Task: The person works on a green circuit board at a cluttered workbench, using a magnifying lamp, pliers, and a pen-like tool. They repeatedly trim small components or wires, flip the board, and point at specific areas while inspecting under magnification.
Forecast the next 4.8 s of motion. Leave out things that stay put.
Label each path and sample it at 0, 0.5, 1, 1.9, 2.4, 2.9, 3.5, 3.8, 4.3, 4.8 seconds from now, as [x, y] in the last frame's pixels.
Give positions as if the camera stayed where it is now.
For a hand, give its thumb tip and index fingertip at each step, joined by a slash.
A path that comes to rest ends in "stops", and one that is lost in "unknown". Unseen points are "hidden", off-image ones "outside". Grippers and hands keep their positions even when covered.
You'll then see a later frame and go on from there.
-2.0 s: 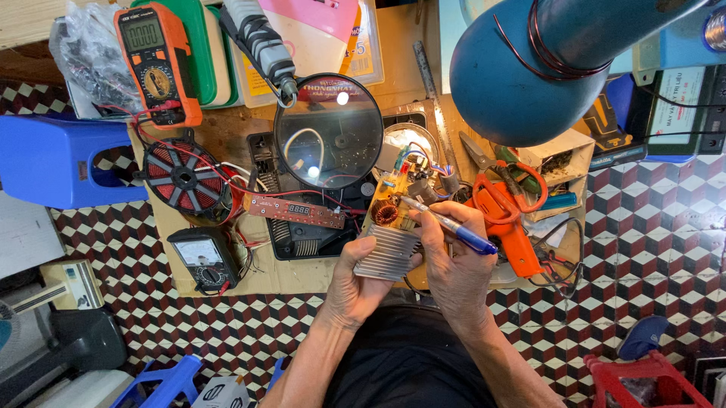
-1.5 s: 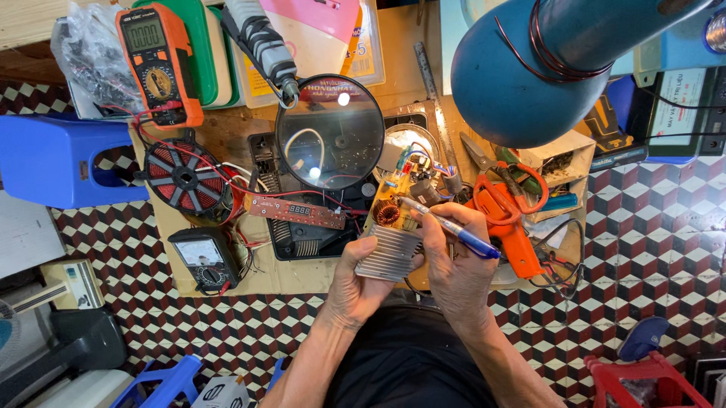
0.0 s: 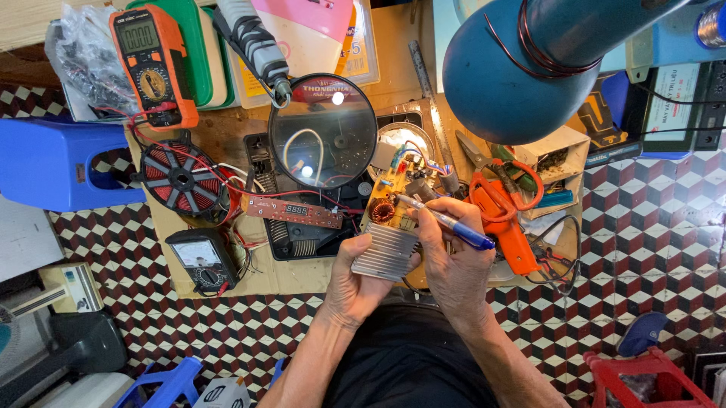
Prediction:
circuit board with silver heatsink: [392, 215] [391, 213] [388, 213] [399, 195] [399, 191] [394, 193] [392, 198] stops
blue and silver pen: [446, 221] [446, 228] [449, 224] [462, 211] [467, 209] [453, 205] [447, 208] [449, 212] stops
left hand: [365, 236]/[400, 220] [357, 229]/[394, 216] [353, 230]/[392, 216] [366, 205]/[402, 196] [364, 202]/[398, 193] [359, 206]/[391, 195] [358, 214]/[388, 203] [359, 217]/[391, 210] [357, 220]/[385, 212] [356, 221]/[383, 214]
right hand: [423, 220]/[431, 209] [423, 223]/[431, 211] [424, 220]/[432, 209] [440, 204]/[445, 197] [445, 204]/[450, 196] [432, 201]/[441, 191] [424, 206]/[431, 194] stops

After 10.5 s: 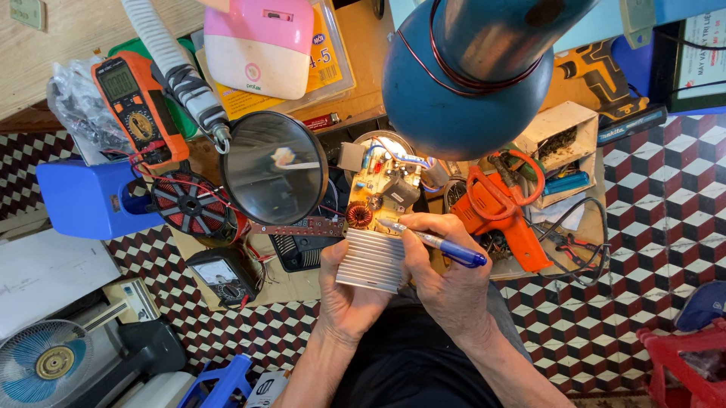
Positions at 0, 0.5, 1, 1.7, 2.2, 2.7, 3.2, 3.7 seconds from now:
blue and silver pen: [432, 241] [423, 243] [419, 245] [412, 252] [428, 243] [422, 240] stops
right hand: [407, 236]/[410, 223] [398, 235]/[404, 224] [393, 238]/[399, 225] [386, 240]/[395, 230] [399, 236]/[406, 224] stops

